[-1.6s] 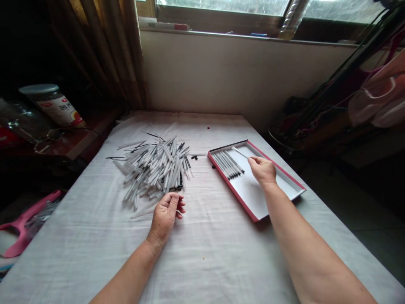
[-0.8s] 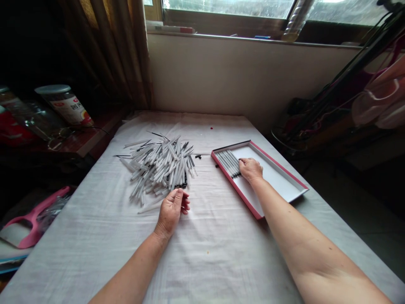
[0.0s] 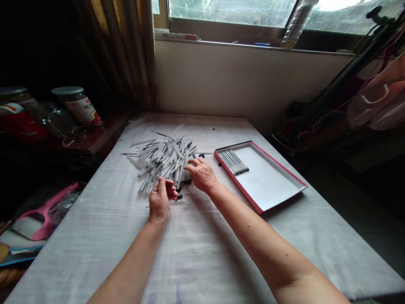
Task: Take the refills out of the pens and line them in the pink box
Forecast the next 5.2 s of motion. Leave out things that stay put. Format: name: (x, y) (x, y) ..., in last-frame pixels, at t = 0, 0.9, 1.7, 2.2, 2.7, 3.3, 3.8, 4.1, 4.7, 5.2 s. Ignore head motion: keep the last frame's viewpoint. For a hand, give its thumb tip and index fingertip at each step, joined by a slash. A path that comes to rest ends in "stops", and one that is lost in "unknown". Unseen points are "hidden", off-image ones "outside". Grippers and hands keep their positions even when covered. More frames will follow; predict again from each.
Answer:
translucent white pen barrel: (185, 167) (179, 181) (168, 176) (181, 186) (187, 186) (178, 187) (179, 188) (181, 187) (194, 192) (195, 194)
thin black ink refill: hidden hidden (189, 165) (203, 174) (194, 181) hidden hidden hidden hidden hidden
small black pen tip: (220, 165) (220, 165) (220, 165) (220, 165) (220, 165) (215, 164) (211, 164) (208, 163) (203, 187) (203, 190)
left hand: (162, 176)/(171, 184) (180, 184)/(180, 181) (170, 182)/(172, 175) (182, 187)/(184, 181) (187, 191)/(188, 183) (180, 188)/(180, 184) (182, 188)/(182, 184) (183, 189)/(184, 184) (192, 197)/(196, 189) (193, 198)/(197, 191)
right hand: (190, 171)/(183, 169) (184, 186)/(181, 183) (209, 161)/(207, 159) (221, 164)/(220, 165) (206, 174)/(203, 174) (212, 168)/(210, 166) (217, 165)/(215, 166) (209, 166)/(206, 166) (204, 188)/(202, 186) (204, 192)/(200, 189)

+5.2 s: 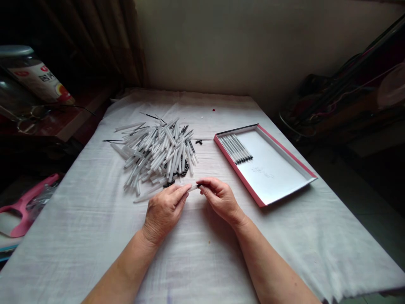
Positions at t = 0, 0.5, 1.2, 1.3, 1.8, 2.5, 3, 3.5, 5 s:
translucent white pen barrel: (189, 190) (192, 195) (191, 193) (192, 192) (193, 192) (192, 185) (194, 183) stops
small black pen tip: (198, 186) (203, 191) (202, 189) (201, 188) (202, 188) (212, 180) (214, 176) (215, 176) (215, 179)
left hand: (186, 194)/(191, 186) (190, 198)/(196, 189) (189, 196)/(194, 188) (189, 197)/(195, 188) (189, 196)/(194, 188) (184, 191)/(181, 187) (180, 188)/(180, 191) (185, 191)/(183, 191) (172, 184)/(176, 183)
right hand: (200, 187)/(195, 184) (202, 183)/(206, 200) (201, 191)/(199, 188) (202, 190)/(199, 191) (202, 190)/(200, 192) (212, 179)/(210, 180) (214, 177)/(213, 177) stops

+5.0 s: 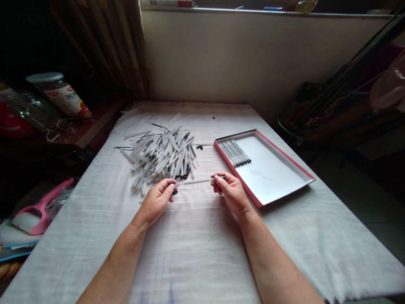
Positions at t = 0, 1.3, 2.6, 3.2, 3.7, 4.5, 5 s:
translucent white pen barrel: (195, 182) (197, 191) (240, 148) stops
small black pen tip: (213, 179) hidden hidden (249, 160) stops
translucent white pen barrel: hidden hidden hidden (192, 168) (189, 177) (183, 183) (185, 183)
thin black ink refill: hidden hidden hidden hidden hidden (196, 156) (208, 168)
left hand: (175, 185)/(178, 184) (190, 191)/(189, 191) (187, 187)/(187, 186) (186, 188)/(187, 186) (186, 192)/(190, 183) (181, 188)/(182, 183) (182, 189)/(186, 182)
right hand: (214, 176)/(212, 178) (207, 191)/(203, 193) (244, 150)/(241, 147) (191, 176)/(195, 176) (203, 179)/(202, 178) (202, 163)/(203, 162) (224, 168)/(223, 166)

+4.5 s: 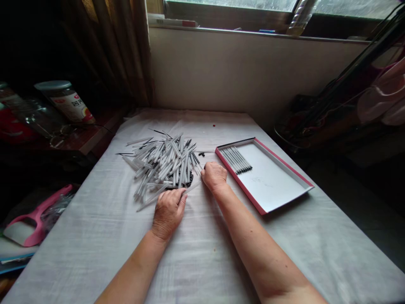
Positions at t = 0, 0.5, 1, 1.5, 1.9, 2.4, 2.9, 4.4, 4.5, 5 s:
translucent white pen barrel: (187, 190) (189, 191) (187, 190) (192, 192) (199, 196) (181, 190) (188, 186) (201, 197) stops
thin black ink refill: (199, 163) (211, 175) (228, 186) (222, 180) (207, 192) hidden hidden hidden hidden hidden
small black pen tip: hidden hidden hidden hidden hidden (189, 184) (204, 182) hidden hidden hidden
left hand: (185, 195)/(186, 191) (186, 196)/(190, 189) (183, 195)/(186, 188) (186, 198)/(191, 191) (195, 203)/(196, 197) (178, 188)/(178, 187) (185, 193)/(185, 189) (195, 202)/(197, 197) stops
right hand: (205, 170)/(206, 169) (228, 175)/(227, 174) (243, 173)/(242, 169) (243, 172)/(242, 169) (218, 184)/(214, 181) (196, 188)/(189, 186) (204, 183)/(201, 183) (214, 190)/(215, 197) (215, 189)/(218, 202) (216, 193)/(215, 199)

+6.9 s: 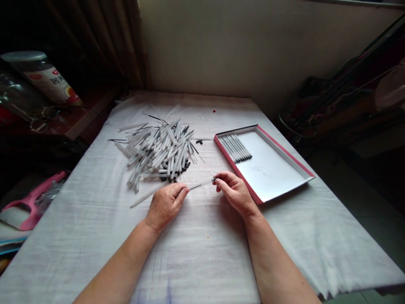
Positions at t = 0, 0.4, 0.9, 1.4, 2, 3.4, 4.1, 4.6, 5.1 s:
translucent white pen barrel: (197, 185) (194, 188) (203, 177) (205, 177) (204, 180) (202, 188) (201, 190) (205, 172) (248, 142)
left hand: (188, 189)/(188, 191) (189, 192)/(188, 190) (151, 172)/(152, 170) (162, 175)/(162, 171) (174, 181)/(170, 177) (190, 188)/(190, 185) (191, 192)/(193, 188) (184, 181)/(182, 171) (186, 183)/(186, 178)
right hand: (215, 180)/(214, 179) (208, 186)/(207, 182) (218, 176)/(218, 177) (218, 175)/(218, 177) (220, 176)/(219, 177) (212, 189)/(208, 188) (212, 189)/(208, 189) (221, 175)/(217, 174) (253, 146)/(251, 147)

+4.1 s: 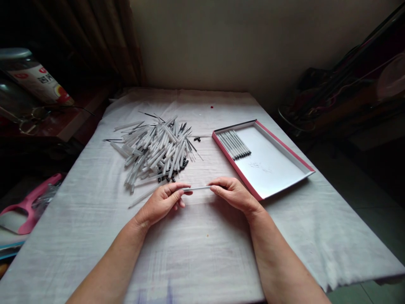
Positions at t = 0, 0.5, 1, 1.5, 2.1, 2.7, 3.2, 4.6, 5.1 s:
translucent white pen barrel: (199, 188) (203, 170) (247, 137) (242, 139) stops
translucent white pen barrel: hidden hidden hidden hidden (189, 152) (181, 164) (161, 179) (182, 179) (184, 180)
thin black ink refill: hidden hidden hidden hidden hidden (191, 147) (191, 147) (206, 169) (187, 178)
left hand: (189, 191)/(191, 186) (181, 180)/(180, 170) (184, 182)/(184, 177) (183, 183)/(184, 177) (180, 181)/(183, 177) (181, 181)/(180, 171) (161, 177)/(168, 178) (179, 184)/(184, 175) (183, 187)/(185, 178)
right hand: (211, 187)/(206, 187) (219, 173)/(215, 172) (251, 142)/(250, 143) (247, 144)/(244, 142) (194, 150)/(188, 147) (187, 167)/(183, 163) (198, 162)/(198, 158) (230, 158)/(228, 158) (194, 176)/(189, 171)

